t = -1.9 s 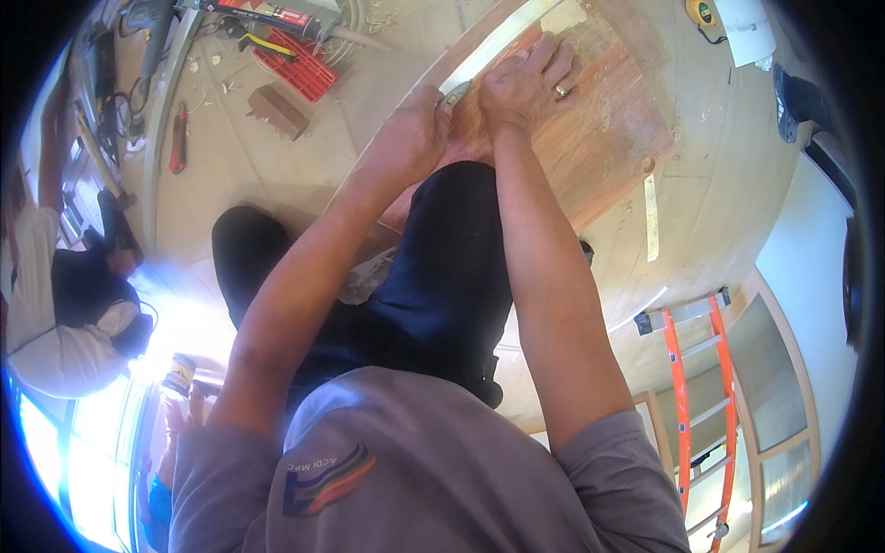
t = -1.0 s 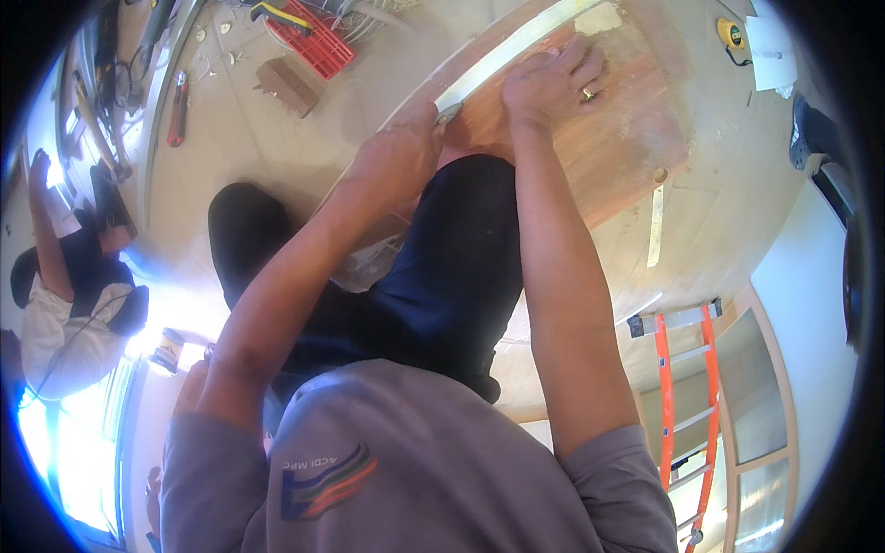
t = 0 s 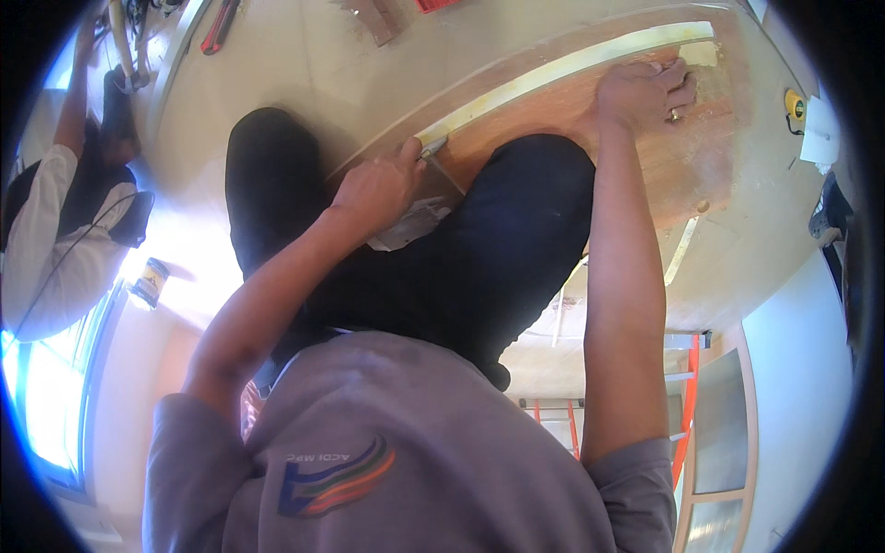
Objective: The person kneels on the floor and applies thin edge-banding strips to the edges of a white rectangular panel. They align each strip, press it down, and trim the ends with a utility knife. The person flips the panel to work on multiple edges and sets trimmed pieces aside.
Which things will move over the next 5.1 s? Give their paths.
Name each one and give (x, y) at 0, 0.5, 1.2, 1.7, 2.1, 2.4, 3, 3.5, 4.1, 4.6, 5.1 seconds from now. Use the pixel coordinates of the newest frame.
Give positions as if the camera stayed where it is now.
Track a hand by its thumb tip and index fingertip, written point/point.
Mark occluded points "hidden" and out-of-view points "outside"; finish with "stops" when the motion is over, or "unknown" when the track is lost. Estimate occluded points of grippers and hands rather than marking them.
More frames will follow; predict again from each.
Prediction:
silver utility knife: (430, 148) (413, 161) (635, 39) (686, 31) (689, 31) (692, 30) (694, 34) (667, 39) (618, 52) (690, 32) (700, 33)
left hand: (421, 166)/(409, 153) (405, 180)/(395, 169) (630, 49)/(610, 36) (685, 37)/(666, 28) (687, 38)/(666, 25) (688, 38)/(669, 25) (689, 41)/(672, 23) (669, 56)/(647, 38) (616, 64)/(594, 46) (688, 39)/(666, 24) (698, 46)/(675, 25)
right hand: (650, 63)/(680, 63) (650, 62)/(679, 63) (635, 69)/(666, 67) (616, 64)/(656, 64) (611, 61)/(656, 66) (613, 62)/(656, 65) (615, 59)/(650, 59) (615, 57)/(652, 61) (619, 65)/(655, 61) stops

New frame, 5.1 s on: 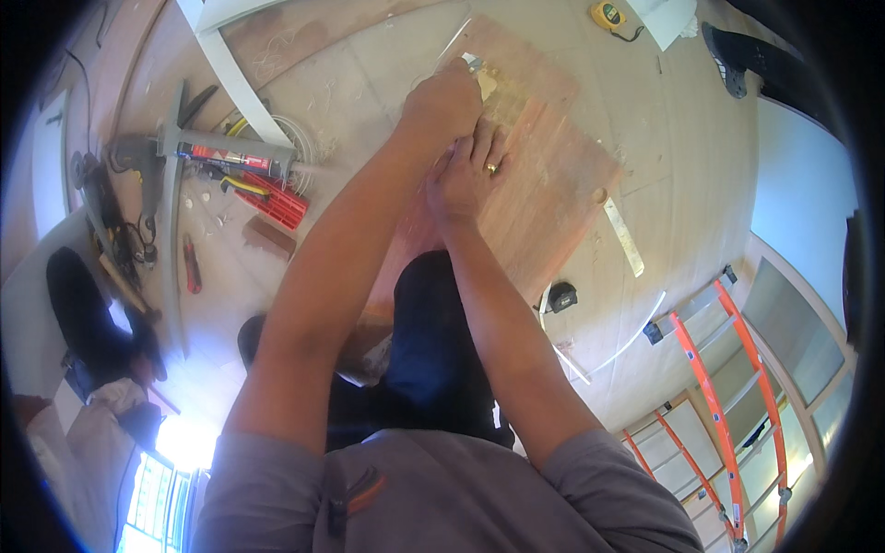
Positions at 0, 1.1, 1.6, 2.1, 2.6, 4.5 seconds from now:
silver utility knife: (472, 64) (383, 241) (386, 240) (365, 300) (365, 304) (454, 105)
left hand: (475, 79)/(454, 77) (384, 258)/(371, 255) (389, 256)/(377, 255) (365, 315)/(354, 315) (364, 322)/(356, 320) (455, 122)/(437, 117)
right hand: (445, 149)/(468, 123) (448, 142)/(470, 114) (454, 135)/(480, 105) (449, 136)/(481, 105) (459, 128)/(485, 101) (442, 147)/(472, 122)

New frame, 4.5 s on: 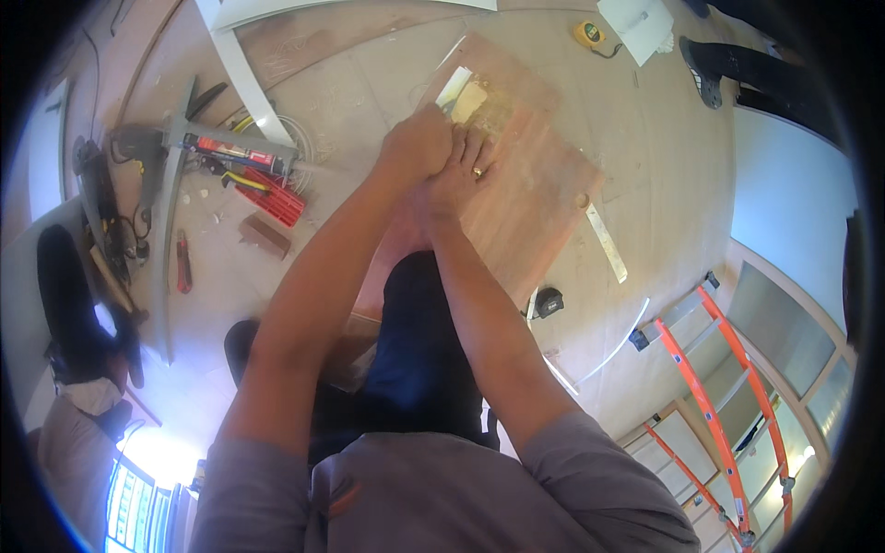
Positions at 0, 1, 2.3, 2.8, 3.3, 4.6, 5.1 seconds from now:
silver utility knife: (447, 111) (340, 313) (420, 134) (459, 78) (457, 68) hidden (351, 293)
left hand: (447, 126)/(430, 122) (344, 325)/(334, 320) (415, 151)/(413, 130) (452, 92)/(453, 72) (457, 91)/(456, 74) (375, 252)/(376, 230) (346, 326)/(346, 295)
right hand: (434, 152)/(462, 129) (451, 133)/(467, 109) (453, 185)/(488, 115) (447, 195)/(485, 121) (443, 188)/(480, 122) (412, 199)/(458, 139) (408, 195)/(451, 143)

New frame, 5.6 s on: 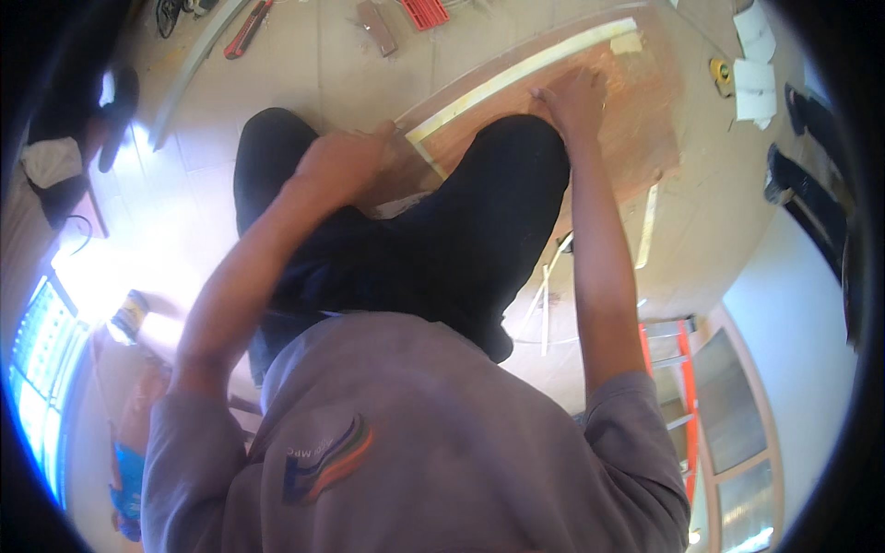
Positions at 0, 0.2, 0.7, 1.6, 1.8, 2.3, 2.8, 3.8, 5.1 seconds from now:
silver utility knife: (387, 134) (355, 104) (334, 111) (339, 112) (342, 120) (342, 121) (588, 43) hidden (453, 95)
long cream edge strip: (512, 73) (512, 73) (517, 91) (528, 90) (526, 83) (523, 84) (616, 33) stops
left hand: (372, 155)/(384, 124) (343, 124)/(347, 100) (326, 127)/(327, 110) (331, 126)/(331, 110) (332, 132)/(332, 115) (333, 135)/(335, 117) (575, 60)/(578, 35) (602, 52)/(604, 38) (441, 120)/(442, 91)
right hand: (541, 87)/(584, 61) (522, 100)/(518, 68) (522, 89)/(522, 79) (553, 94)/(543, 71) (587, 61)/(582, 32) (594, 46)/(590, 40) (587, 94)/(641, 60) (580, 84)/(635, 53) (589, 81)/(628, 53)

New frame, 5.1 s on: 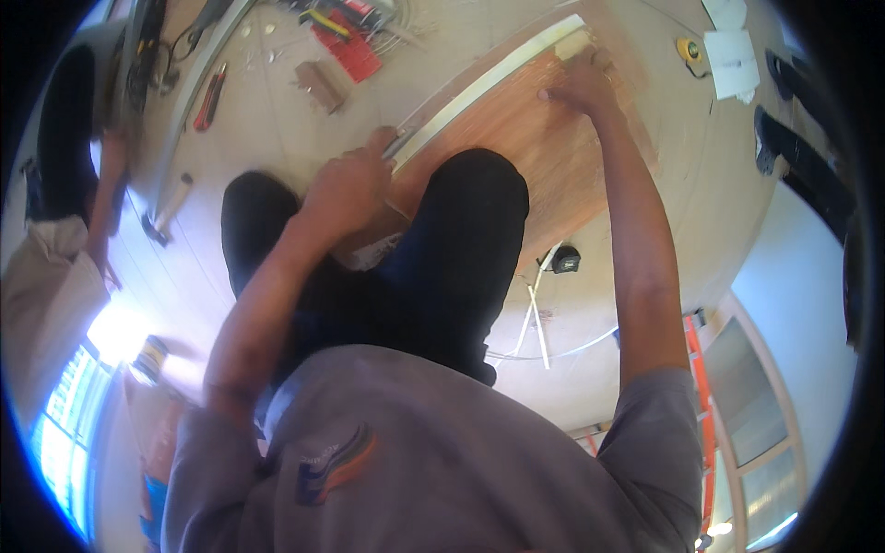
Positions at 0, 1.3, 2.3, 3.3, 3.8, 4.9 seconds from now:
silver utility knife: (397, 142) (233, 166) (399, 154) (413, 119) (376, 129) (328, 164)
rectangular wood-grain panel: (519, 152) (519, 152) (537, 150) (534, 138) (520, 152) (469, 125)
long cream edge strip: (470, 94) (482, 64) outside stops
left hand: (388, 170)/(387, 140) (232, 178)/(238, 170) (402, 181)/(392, 160) (413, 146)/(400, 125) (392, 148)/(389, 146) (345, 172)/(337, 166)
right hand: (547, 92)/(586, 52) (486, 51)/(470, 43) (535, 193)/(569, 166) (541, 239)/(561, 242) (540, 235)/(544, 229) (457, 224)/(453, 235)

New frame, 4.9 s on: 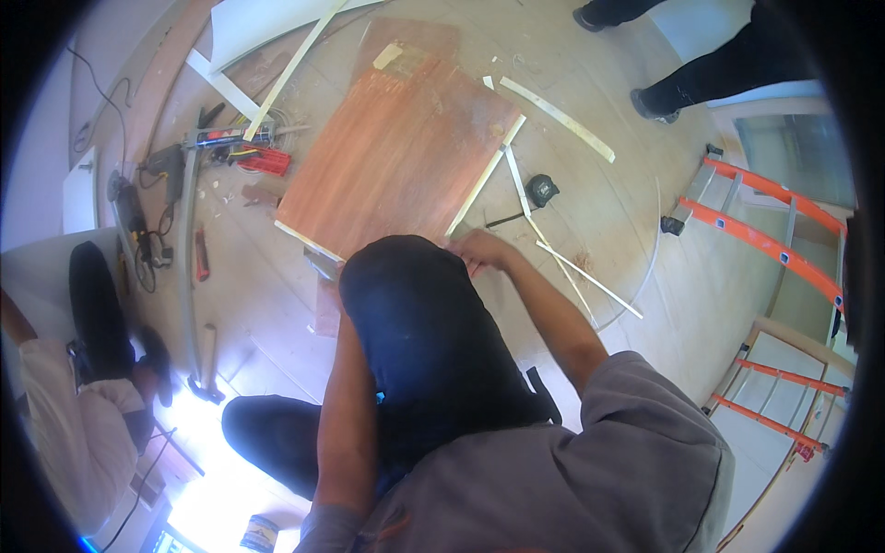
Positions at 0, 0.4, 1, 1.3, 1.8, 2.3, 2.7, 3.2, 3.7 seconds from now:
silver utility knife: (322, 264) (326, 266) (336, 246) (331, 193) (342, 171) (329, 165) (310, 167) (372, 164) (382, 168)
rectangular wood-grain panel: (401, 166) (403, 166) (430, 182) (447, 200) (464, 172) (459, 175) (457, 173) (460, 169) (455, 182)
left hand: (337, 261)/(332, 265) (349, 262)/(341, 268) (354, 248)/(347, 253) (351, 206)/(332, 207) (357, 180)/(351, 180) (342, 178)/(335, 177) (326, 177)/(323, 171) (383, 181)/(360, 171) (389, 185)/(366, 173)
right hand: (447, 241)/(455, 256) (488, 94)/(509, 90) (554, 163)/(556, 158) (567, 244)/(565, 237) (560, 225)/(557, 222) (545, 202)/(531, 200) (536, 202)/(521, 194) (565, 198)/(573, 192) (568, 221)/(573, 211)

